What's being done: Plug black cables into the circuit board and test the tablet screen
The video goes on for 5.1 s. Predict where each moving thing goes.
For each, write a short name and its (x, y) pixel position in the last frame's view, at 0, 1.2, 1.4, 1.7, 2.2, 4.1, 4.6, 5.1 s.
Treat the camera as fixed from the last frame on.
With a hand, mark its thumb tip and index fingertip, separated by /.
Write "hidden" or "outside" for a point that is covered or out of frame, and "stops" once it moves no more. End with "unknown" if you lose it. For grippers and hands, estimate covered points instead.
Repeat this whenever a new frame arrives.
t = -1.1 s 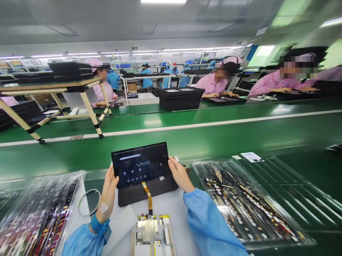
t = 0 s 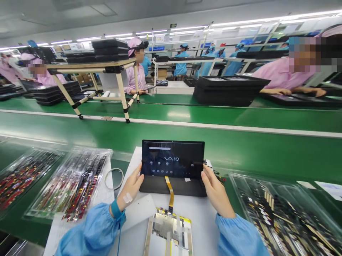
VAIO tablet screen: (173, 159) (169, 166) (171, 166) (172, 160) (173, 164) (169, 163) stops
black flex cable: hidden hidden hidden hidden hidden (278, 224) (282, 228) (285, 234)
right hand: (201, 171)/(198, 162) (202, 184)/(198, 177) (204, 184)/(199, 176) (206, 179)/(202, 171) (206, 180)/(202, 173) (274, 225)/(277, 224) unknown

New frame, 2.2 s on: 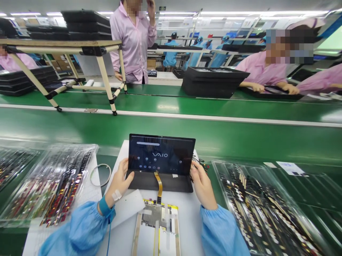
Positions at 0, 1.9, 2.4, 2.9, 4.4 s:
black flex cable: hidden (248, 198) (250, 202) (254, 207) (177, 212)
right hand: (192, 168)/(188, 162) (245, 200)/(247, 198) unknown

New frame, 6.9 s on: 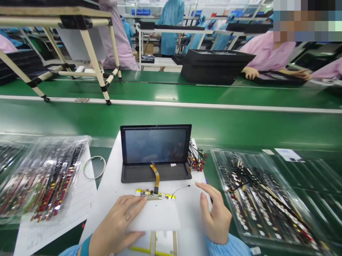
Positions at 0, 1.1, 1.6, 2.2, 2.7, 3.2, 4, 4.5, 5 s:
white foam sheet: (150, 215) (166, 218) (167, 212) (167, 210) (166, 212) (167, 220) (166, 221) (170, 222) (166, 218)
left hand: (141, 221)/(148, 198) (157, 232)/(166, 204) (156, 215)/(162, 203) (158, 208)/(163, 202) (159, 215)/(165, 206) (157, 234)/(163, 210) (155, 229)/(163, 209) (160, 234)/(166, 208) (158, 228)/(164, 206)
right hand: (203, 195)/(197, 184) (191, 165)/(196, 149) (183, 149)/(189, 132) (205, 163)/(210, 149) (208, 166)/(211, 154) (209, 169)/(214, 159) (210, 168)/(212, 157) (209, 166)/(213, 156) (184, 154)/(189, 138)

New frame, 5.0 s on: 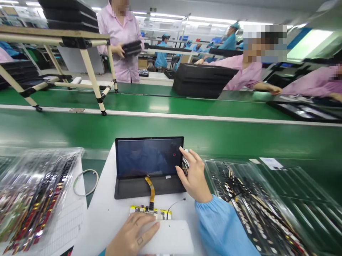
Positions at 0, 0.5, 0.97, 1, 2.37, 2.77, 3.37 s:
white foam sheet: (162, 237) (161, 235) (160, 237) (160, 237) (163, 235) (164, 233) (156, 242)
left hand: (154, 249)/(159, 223) (153, 249)/(160, 223) (152, 246)/(159, 225) (152, 246)/(159, 225) (151, 241)/(161, 226) (153, 238)/(161, 226) (148, 246)/(155, 217)
right hand: (178, 165)/(182, 149) (187, 164)/(187, 151) (185, 195)/(185, 200) (184, 195)/(185, 199) unknown

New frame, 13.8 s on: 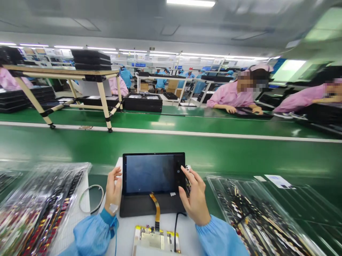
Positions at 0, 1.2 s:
right hand: (181, 185)/(184, 169) (175, 197)/(176, 181)

